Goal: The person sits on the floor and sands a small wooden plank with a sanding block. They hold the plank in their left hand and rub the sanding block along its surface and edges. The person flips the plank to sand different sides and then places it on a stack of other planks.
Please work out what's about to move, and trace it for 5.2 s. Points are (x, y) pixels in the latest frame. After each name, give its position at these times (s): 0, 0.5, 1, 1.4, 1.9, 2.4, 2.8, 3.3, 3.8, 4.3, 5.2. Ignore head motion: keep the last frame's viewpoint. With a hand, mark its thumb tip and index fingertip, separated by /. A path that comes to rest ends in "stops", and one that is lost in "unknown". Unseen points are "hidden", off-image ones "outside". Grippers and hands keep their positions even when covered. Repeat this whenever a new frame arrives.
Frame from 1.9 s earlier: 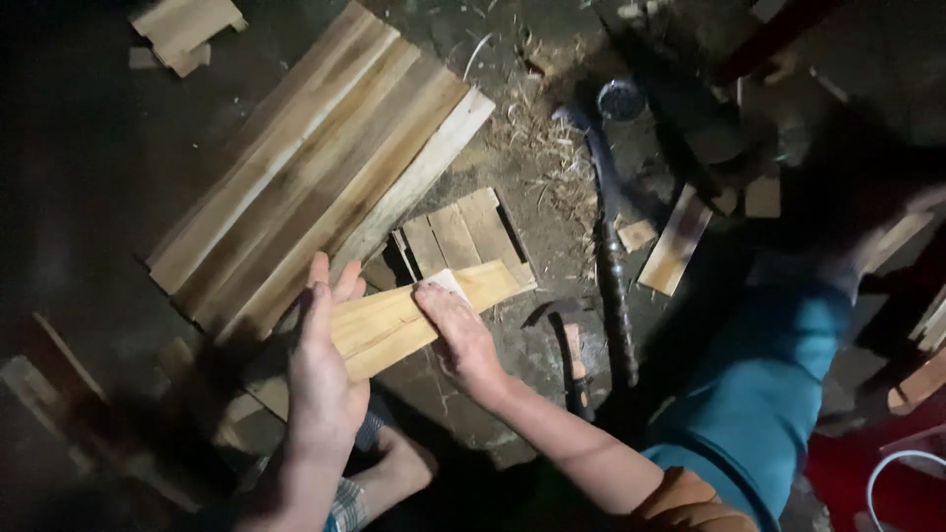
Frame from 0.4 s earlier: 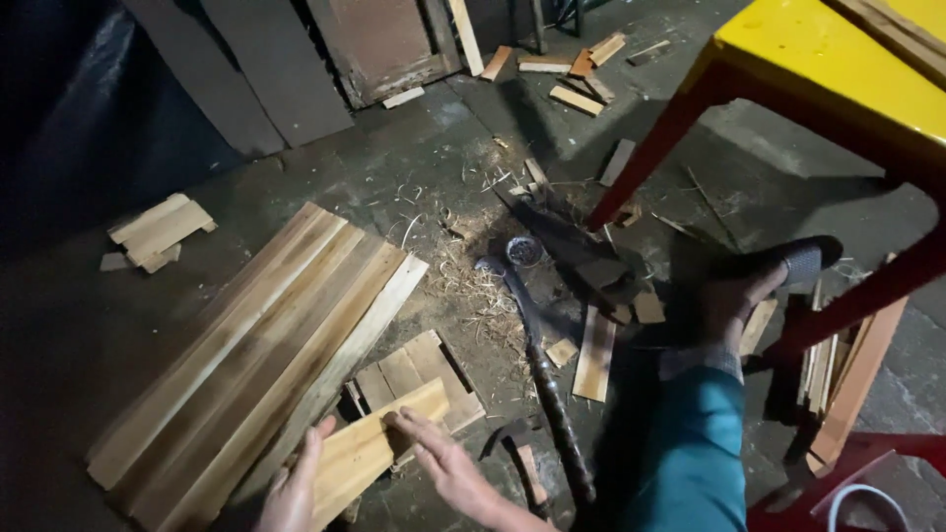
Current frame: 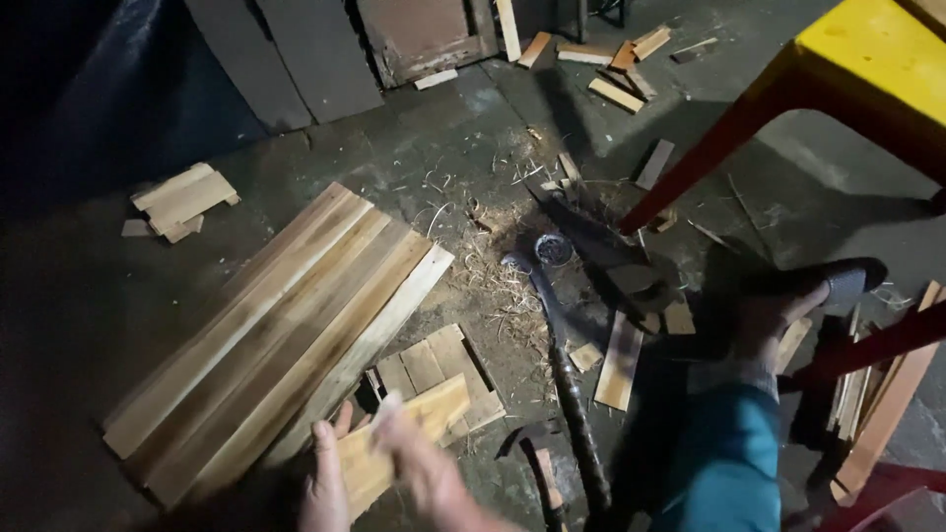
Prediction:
small pale yellow wooden plank: (402, 436) (394, 432) (383, 430) (375, 426) (371, 421) (377, 425) (408, 400) (380, 431) (383, 444) (387, 445) (385, 423)
small white sanding block: (389, 412) (424, 381) (399, 409) (441, 404) (438, 395) (404, 391) (379, 387) (384, 402) (415, 383) (414, 387) (355, 456)
left hand: (317, 430)/(352, 410) (333, 418)/(358, 396) (308, 415)/(345, 381) (275, 400)/(316, 382) (276, 389)/(315, 377) (310, 390)/(354, 376) (373, 409)/(393, 414) (371, 455)/(380, 452) (340, 473)/(345, 479) (348, 477)/(358, 460) (318, 432)/(335, 412)
right hand: (399, 440)/(382, 459) (428, 409)/(415, 384) (398, 462)/(391, 414) (445, 428)/(436, 402) (440, 420)/(432, 394) (409, 433)/(392, 402) (402, 439)/(375, 413) (399, 453)/(376, 432) (431, 402)/(403, 390) (438, 402)/(412, 379) (367, 515)/(344, 487)

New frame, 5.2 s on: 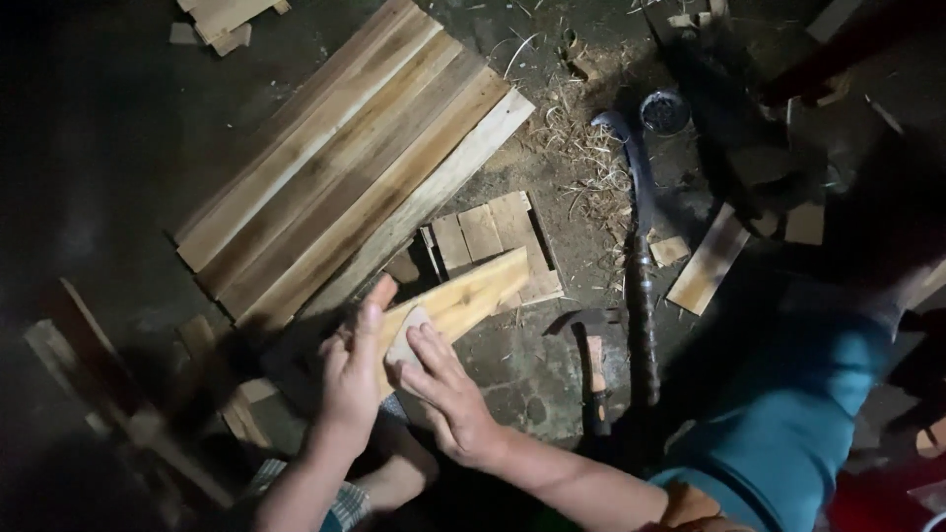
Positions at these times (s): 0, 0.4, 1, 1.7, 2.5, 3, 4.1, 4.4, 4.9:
small pale yellow wooden plank: (445, 312) (423, 310) (439, 327) (450, 338) (468, 329) (455, 328) (447, 325) (440, 327) (462, 337)
small white sanding block: (409, 338) (419, 323) (468, 300) (457, 306) (534, 274) (527, 268) (534, 267) (455, 298) (498, 292)
left hand: (371, 310)/(391, 289) (315, 295)/(339, 269) (345, 308)/(378, 283) (409, 309)/(419, 244) (381, 312)/(364, 237) (361, 296)/(346, 232) (356, 289)/(342, 239) (361, 289)/(345, 237) (430, 364)/(449, 304)
right hand: (416, 396)/(396, 369) (423, 388)/(408, 347) (472, 334)/(460, 306) (460, 356)/(436, 324) (539, 275)/(516, 267) (522, 273)/(519, 245) (526, 299)/(526, 256) (457, 358)/(429, 313) (494, 306)/(479, 292)

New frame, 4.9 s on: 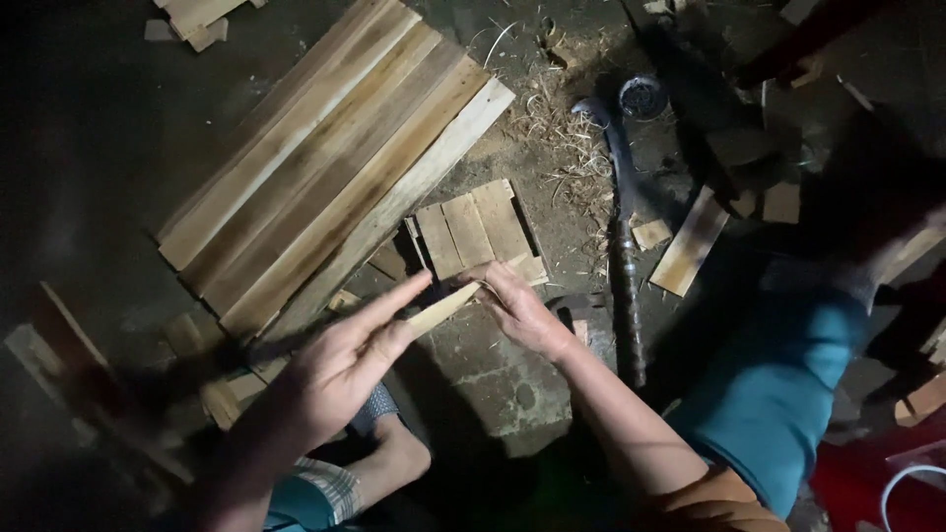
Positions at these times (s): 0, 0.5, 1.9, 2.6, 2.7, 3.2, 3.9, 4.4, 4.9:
small pale yellow wooden plank: (436, 313) (422, 314) (421, 306) (417, 295) (409, 298) (396, 290) (398, 290) (412, 294) (412, 299)
small white sanding block: (480, 278) (471, 250) (494, 250) (376, 314) (405, 303) (450, 280) (454, 269) (404, 272) (418, 273)
left hand: (404, 339)/(424, 282) (370, 289)/(392, 244) (349, 274)/(354, 220) (315, 263)/(334, 223) (311, 259)/(324, 219) (268, 238)/(286, 212) (281, 235)/(296, 203) (318, 258)/(326, 210) (336, 264)/(346, 211)
right hand: (477, 292)/(462, 278) (475, 298)/(471, 236) (492, 258)/(490, 237) (370, 397)/(349, 353) (402, 367)/(380, 334) (455, 306)/(441, 271) (447, 287)/(441, 251) (399, 336)/(386, 281) (410, 336)/(399, 284)

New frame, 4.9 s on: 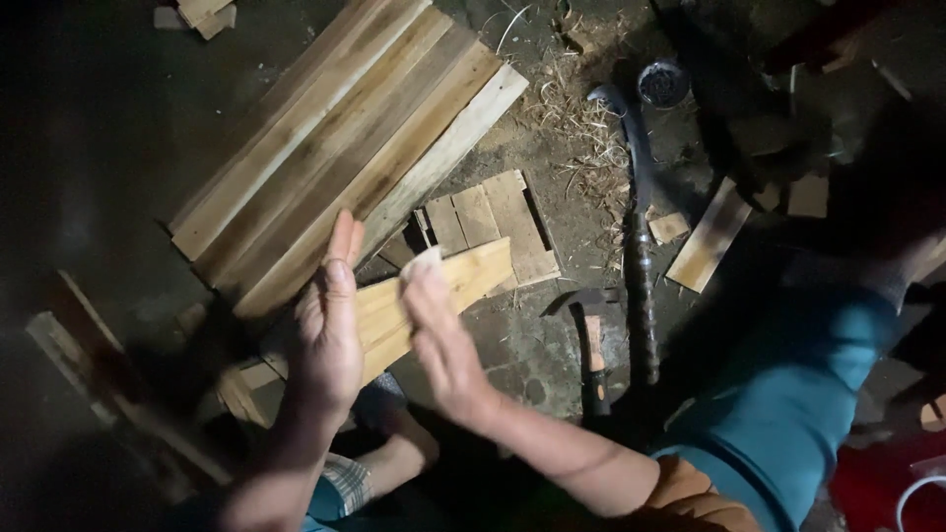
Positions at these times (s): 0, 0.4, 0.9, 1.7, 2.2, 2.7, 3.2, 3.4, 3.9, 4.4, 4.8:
small pale yellow wooden plank: (415, 300) (416, 304) (420, 301) (430, 306) (435, 305) (433, 302) (436, 309) (441, 317) (458, 304) (418, 295) (404, 302)
small white sanding block: (423, 270) (471, 247) (474, 243) (505, 239) (506, 241) (472, 238) (426, 269) (433, 279) (509, 243) (412, 305) (476, 279)
left hand: (336, 265)/(347, 208) (338, 269)/(345, 210) (344, 271)/(346, 214) (386, 286)/(373, 216) (391, 288)/(386, 219) (392, 288)/(379, 212) (422, 334)/(391, 226) (425, 346)/(401, 243) (422, 309)/(404, 238) (340, 268)/(350, 221) (323, 254)/(322, 214)
right hand: (415, 336)/(403, 283) (461, 284)/(469, 236) (471, 267)/(463, 232) (503, 262)/(505, 234) (504, 257)/(503, 229) (470, 266)/(461, 223) (457, 314)/(430, 262) (462, 316)/(442, 274) (515, 267)/(514, 243) (430, 375)/(409, 324) (453, 310)/(448, 271)

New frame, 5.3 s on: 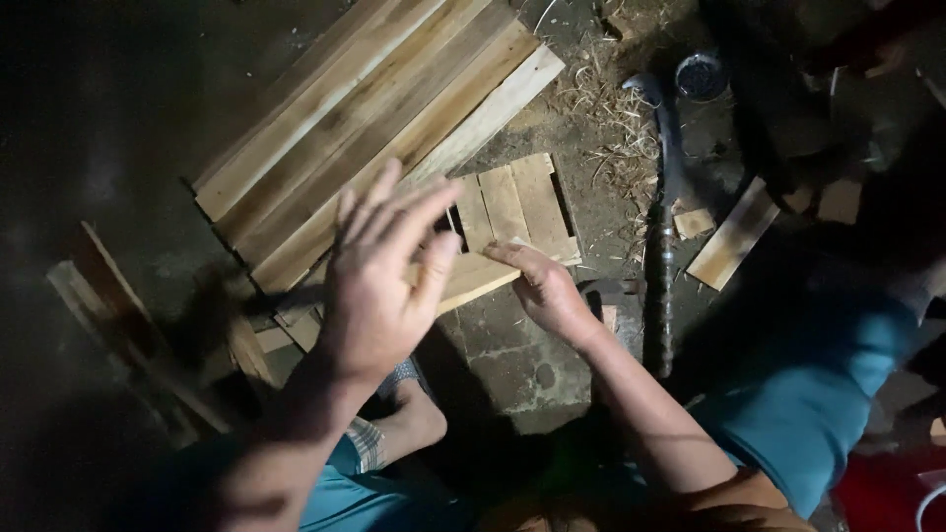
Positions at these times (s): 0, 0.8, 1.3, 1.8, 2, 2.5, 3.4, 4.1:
small pale yellow wooden plank: (458, 281) (475, 275) (477, 268) (481, 266) (478, 261) (469, 279) (470, 242) (466, 242)
small white sanding block: (513, 248) (494, 233) (511, 227) (489, 228) (498, 223) (508, 231) (510, 203) (464, 219)
left hand: (455, 233)/(461, 184) (430, 214)/(426, 159) (412, 203)/(371, 133) (443, 230)/(419, 157) (433, 227)/(398, 157) (440, 228)/(409, 177) (449, 204)/(437, 151) (449, 206)/(429, 156)
right hand: (519, 278)/(484, 249) (507, 267)/(482, 237) (519, 250)/(506, 210) (492, 269)/(474, 236) (500, 263)/(492, 226) (510, 297)/(507, 241) (517, 245)/(505, 201) (480, 266)/(460, 221)

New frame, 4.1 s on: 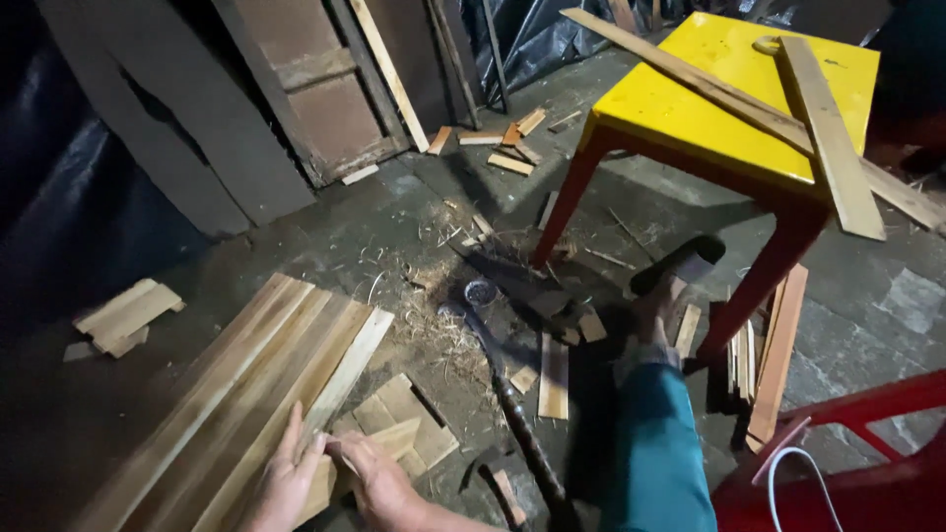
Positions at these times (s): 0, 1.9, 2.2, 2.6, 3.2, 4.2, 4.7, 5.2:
small pale yellow wooden plank: (343, 467) (376, 453) (348, 483) (355, 463) (353, 446) (329, 456) (324, 455) (322, 449)
small white sanding block: (327, 442) hidden (347, 434) (370, 429) hidden (360, 423) (379, 426) (363, 444)
left hand: (320, 442)/(296, 409) (322, 456)/(307, 440) (322, 451)/(302, 429) (338, 427)/(311, 404) (318, 417)/(296, 401) (295, 408)/(275, 391) (293, 409)/(273, 389) (277, 401)/(265, 393)
right hand: (350, 474)/(324, 444) (336, 474)/(322, 461) (356, 448)/(341, 447) (389, 463)/(365, 429) (361, 488)/(333, 446) (374, 449)/(356, 416) (386, 447)/(375, 419) (382, 481)/(355, 442)

